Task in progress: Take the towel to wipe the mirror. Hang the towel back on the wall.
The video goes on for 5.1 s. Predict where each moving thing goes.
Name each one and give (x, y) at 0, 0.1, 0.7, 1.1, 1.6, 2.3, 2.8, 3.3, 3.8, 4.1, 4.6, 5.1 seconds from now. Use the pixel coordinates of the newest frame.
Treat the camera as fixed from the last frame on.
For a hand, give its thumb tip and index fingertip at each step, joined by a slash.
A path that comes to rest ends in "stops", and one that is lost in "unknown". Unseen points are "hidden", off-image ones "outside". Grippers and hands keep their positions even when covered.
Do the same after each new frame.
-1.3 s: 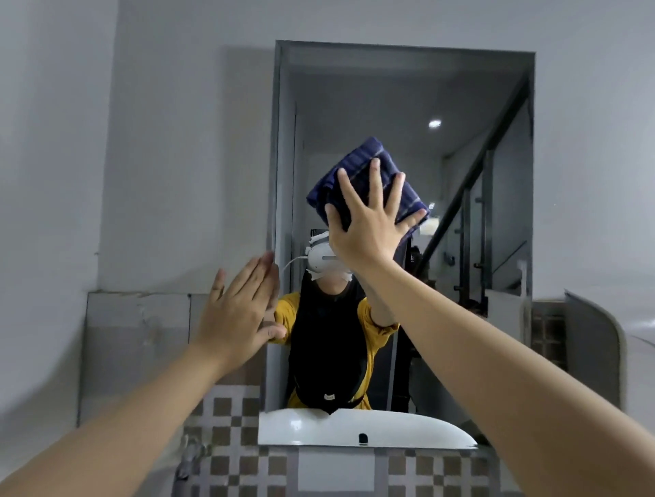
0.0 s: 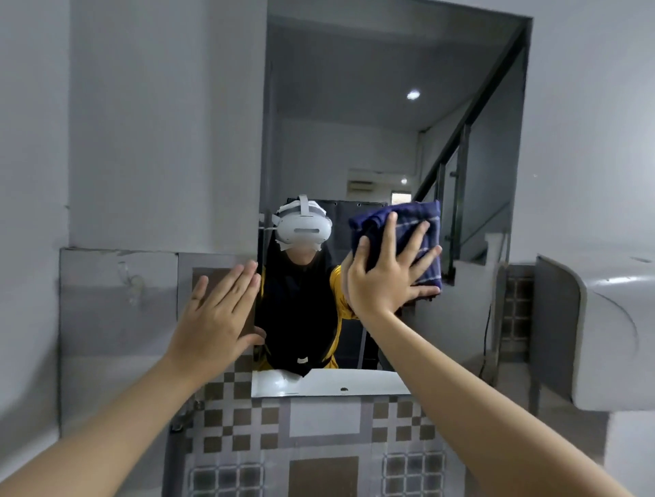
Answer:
blue plaid towel: (397, 246) (367, 237) (360, 264) (469, 273) (353, 305) (420, 319) (448, 365) (349, 355) (317, 368) (314, 377) (312, 382) (274, 385)
left hand: (262, 335)/(253, 277) (262, 341)/(250, 287) (254, 347)/(248, 292) (257, 341)/(249, 288) (254, 342)/(248, 291) (251, 369)/(251, 324) (254, 376)/(251, 324) (249, 371)/(252, 321) (268, 360)/(266, 317) (279, 344)/(294, 333) (289, 347)/(282, 347) (245, 344)/(249, 334)
right hand: (362, 239)/(389, 214) (324, 242)/(344, 209) (339, 293)/(327, 259) (446, 281)/(466, 253) (316, 308)/(340, 278) (395, 343)/(393, 311) (416, 352)/(446, 333) (316, 369)/(333, 336) (298, 389)/(288, 364) (308, 385)/(299, 371) (332, 369)/(326, 358) (295, 359)/(287, 349)

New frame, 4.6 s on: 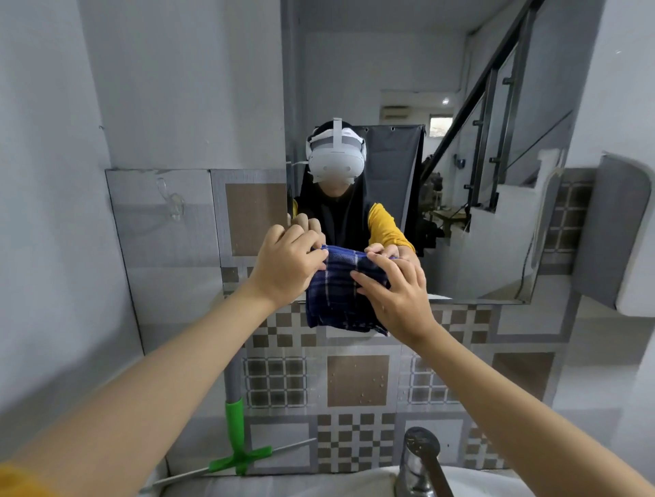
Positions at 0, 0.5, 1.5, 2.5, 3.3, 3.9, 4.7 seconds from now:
blue plaid towel: (346, 289) (310, 288) (175, 277) (171, 243) (164, 236) (160, 238) (168, 239)
left hand: (323, 257)/(316, 258) (282, 252)/(284, 242) (158, 237)/(153, 207) (130, 187)/(150, 176) (111, 193)/(142, 166) (129, 189)/(145, 167) (144, 205)/(164, 177)
right hand: (365, 278)/(359, 269) (329, 265)/(321, 258) (199, 233)/(193, 217) (202, 203)/(177, 183) (191, 184)/(175, 177) (194, 193)/(189, 173) (170, 203)/(165, 187)

